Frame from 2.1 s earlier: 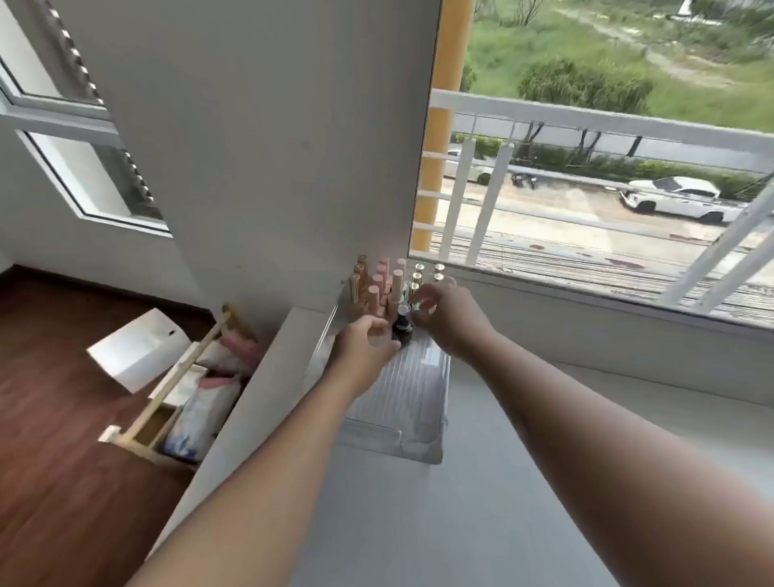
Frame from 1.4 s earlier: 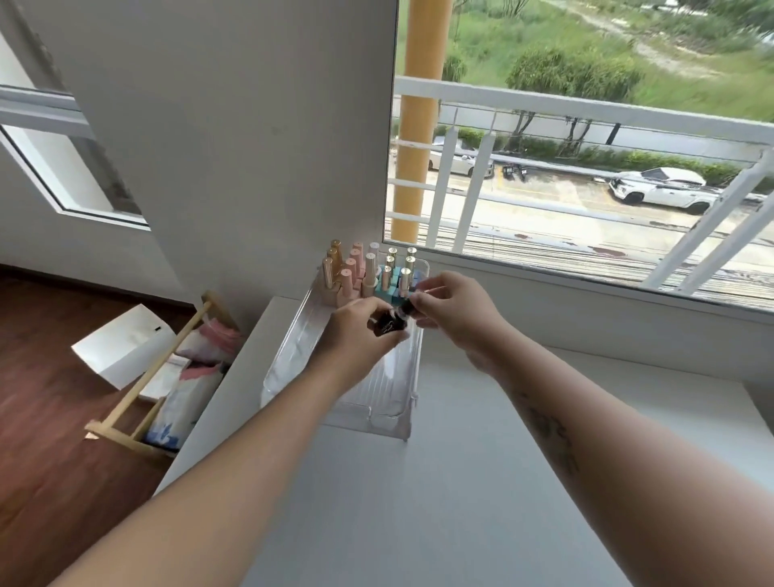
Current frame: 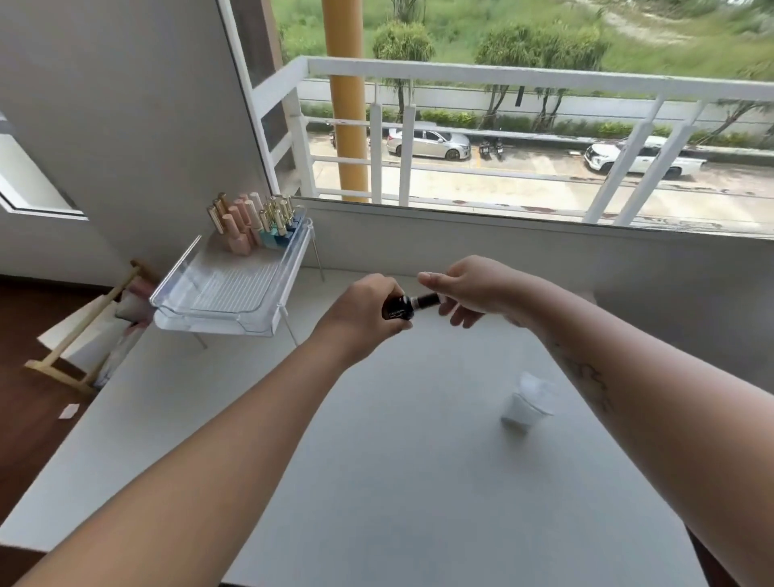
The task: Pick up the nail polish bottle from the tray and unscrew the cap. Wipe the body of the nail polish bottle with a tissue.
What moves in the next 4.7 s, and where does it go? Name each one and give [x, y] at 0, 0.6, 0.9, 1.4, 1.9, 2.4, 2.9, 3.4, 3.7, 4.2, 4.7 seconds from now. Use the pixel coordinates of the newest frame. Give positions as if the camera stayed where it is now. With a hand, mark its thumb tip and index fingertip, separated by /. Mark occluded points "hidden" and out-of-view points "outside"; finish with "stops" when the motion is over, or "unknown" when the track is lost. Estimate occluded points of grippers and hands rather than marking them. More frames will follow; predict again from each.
black nail polish bottle: [398, 309] [375, 327] [360, 331] [372, 328] [394, 330] [403, 339] [386, 339] [380, 344] [380, 363] [375, 384] [402, 390]
black cap with brush: [427, 300] [397, 329] [386, 333] [396, 325] [418, 317] [426, 324] [429, 325] [417, 338] [422, 351] [435, 376] [440, 372]
left hand: [409, 323]/[400, 304] [374, 342]/[372, 324] [365, 345]/[365, 328] [382, 342]/[381, 329] [409, 344]/[401, 330] [414, 355]/[408, 341] [396, 353]/[391, 339] [390, 353]/[387, 341] [388, 373]/[385, 359] [382, 391]/[378, 378] [409, 401]/[407, 386]
right hand: [416, 277]/[435, 302] [395, 321]/[404, 325] [390, 318]/[392, 338] [402, 319]/[408, 324] [421, 320]/[415, 312] [423, 329]/[422, 317] [435, 330]/[426, 327] [417, 350]/[414, 341] [415, 361]/[420, 353] [438, 380]/[436, 374] [508, 395]/[512, 387]

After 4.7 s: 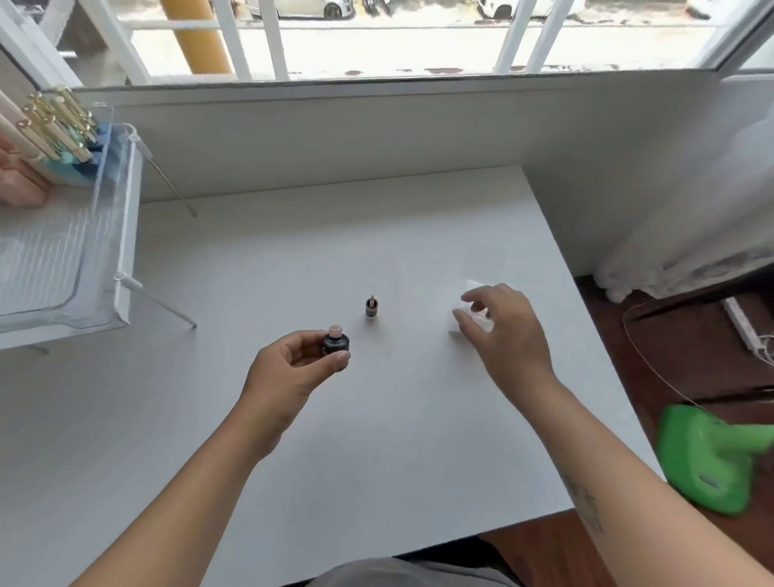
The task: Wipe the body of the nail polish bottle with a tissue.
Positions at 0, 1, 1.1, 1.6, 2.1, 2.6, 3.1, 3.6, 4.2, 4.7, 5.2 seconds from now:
black nail polish bottle: [335, 345] [407, 332] [408, 336] [401, 341] [406, 338] [414, 335] [416, 336] [408, 339] [408, 340] [407, 355] [395, 340]
white tissue: [484, 298] [483, 297] [480, 302] [484, 298] [487, 294] [517, 256] [445, 298] [440, 327] [435, 345] [433, 352] [421, 342]
left hand: [347, 356]/[341, 337] [417, 340]/[411, 324] [418, 343]/[413, 326] [410, 347]/[407, 332] [414, 345]/[411, 328] [424, 344]/[420, 325] [430, 344]/[426, 327] [429, 352]/[408, 331] [417, 345]/[400, 329] [401, 371]/[398, 345] [391, 337]/[399, 331]
right hand: [459, 315]/[462, 304] [506, 299]/[503, 298] [499, 307]/[492, 296] [513, 301]/[502, 293] [505, 285]/[501, 292] [517, 259]/[520, 275] [452, 299]/[429, 299] [458, 294]/[426, 335] [429, 340]/[426, 341] [429, 349]/[428, 352] [415, 335]/[420, 340]

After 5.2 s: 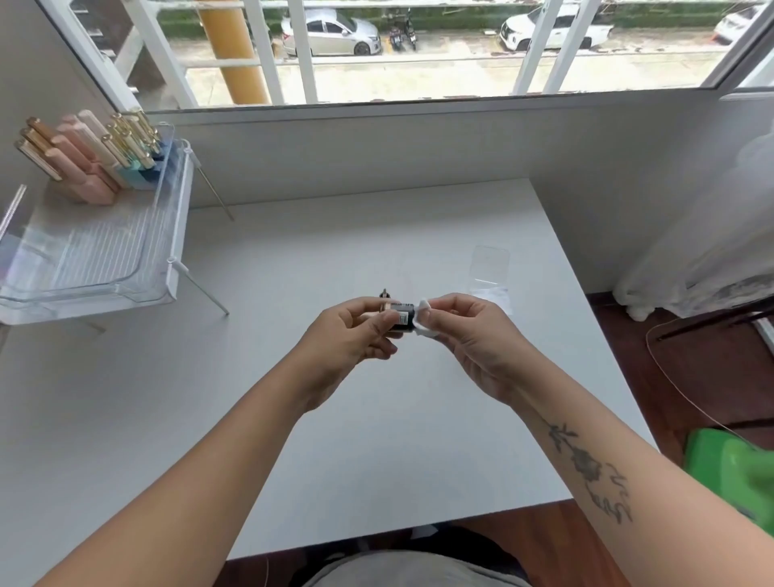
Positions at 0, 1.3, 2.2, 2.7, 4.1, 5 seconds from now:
black nail polish bottle: [400, 317] [384, 318] [377, 314] [372, 306] [354, 281] [340, 277]
white tissue: [423, 320] [404, 312] [403, 304] [386, 291] [378, 270] [357, 269]
left hand: [396, 313]/[404, 310] [374, 315]/[383, 317] [374, 333]/[377, 302] [367, 310]/[376, 308] [355, 304]/[351, 270] [346, 277]/[340, 269]
right hand: [417, 310]/[421, 314] [400, 304]/[401, 310] [401, 301]/[402, 301] [388, 283]/[384, 290] [377, 263]/[377, 270] [354, 268]/[355, 272]

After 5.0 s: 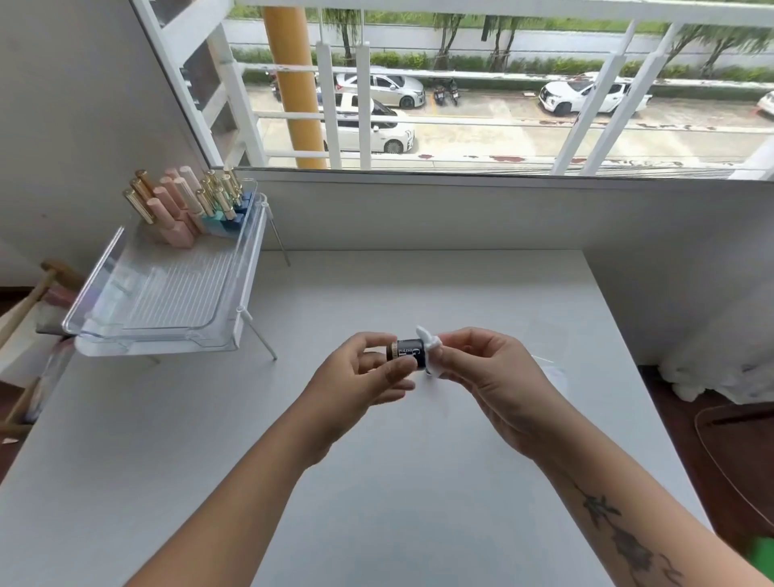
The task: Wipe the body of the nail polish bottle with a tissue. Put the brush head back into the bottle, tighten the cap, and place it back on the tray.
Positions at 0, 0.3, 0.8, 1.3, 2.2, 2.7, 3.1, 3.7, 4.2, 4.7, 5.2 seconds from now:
black nail polish bottle: [409, 353] [405, 358] [401, 354] [412, 356] [447, 366] [459, 370] [468, 381] [423, 393] [343, 457] [336, 457] [340, 433]
white tissue: [429, 350] [429, 352] [426, 349] [435, 357] [492, 357] [488, 373] [482, 359] [494, 378] [402, 428] [407, 438] [407, 438]
left hand: [420, 359]/[406, 342] [415, 377]/[404, 352] [413, 373]/[405, 347] [409, 361]/[407, 356] [453, 387]/[449, 356] [459, 370]/[459, 376] [461, 367]/[485, 383] [417, 386]/[442, 395] [336, 453]/[362, 453] [339, 461]/[351, 449] [340, 440]/[346, 430]
right hand: [428, 349]/[426, 352] [428, 350]/[420, 353] [425, 349]/[418, 350] [435, 357]/[428, 357] [498, 360]/[482, 350] [497, 379]/[486, 364] [502, 380]/[490, 361] [505, 384]/[495, 370] [408, 433]/[407, 430] [455, 411]/[449, 405] [429, 369]/[438, 358]

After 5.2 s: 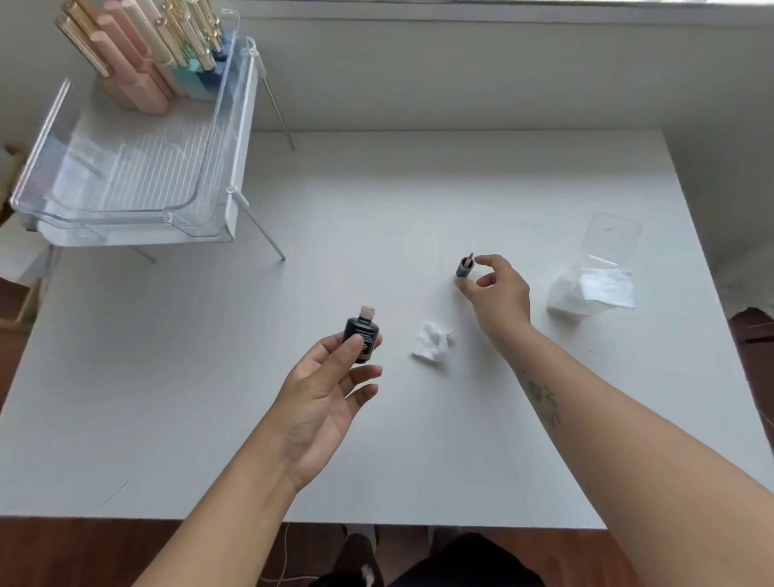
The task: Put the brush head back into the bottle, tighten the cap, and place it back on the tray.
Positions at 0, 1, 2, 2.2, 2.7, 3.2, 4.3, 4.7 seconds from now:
black nail polish bottle: [360, 336] [398, 277] [435, 288] [436, 285] [432, 281] [418, 278] [418, 275] [423, 267]
black cap with brush: [464, 266] [506, 228] [488, 253] [485, 260] [493, 253] [477, 251] [472, 256] [481, 246]
left hand: [360, 344]/[367, 334] [389, 286]/[405, 270] [435, 298]/[447, 276] [439, 297]/[447, 273] [438, 298]/[444, 267] [419, 299]/[421, 266] [400, 264]/[420, 255] [408, 256]/[423, 247]
right hand: [463, 271]/[473, 260] [513, 236]/[501, 224] [503, 249]/[491, 216] [498, 240]/[502, 241] [515, 240]/[511, 240] [501, 245]/[488, 234] [480, 234]/[480, 266] [492, 239]/[490, 232]

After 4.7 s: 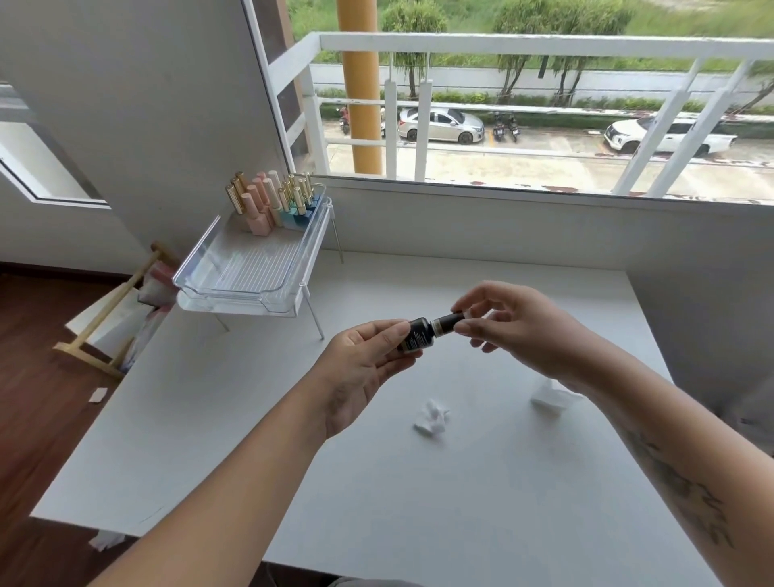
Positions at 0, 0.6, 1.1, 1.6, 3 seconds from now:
black nail polish bottle: [416, 335] [426, 329] [465, 326] [491, 330] [262, 222]
black cap with brush: [447, 323] [454, 322] [495, 316] [517, 321] [261, 207]
left hand: [406, 325]/[419, 326] [420, 322]/[423, 317] [459, 321]/[457, 315] [488, 328]/[481, 321] [239, 240]/[241, 244]
right hand: [456, 321]/[455, 317] [465, 317]/[464, 325] [498, 321]/[495, 312] [521, 319]/[517, 320] [269, 203]/[262, 203]

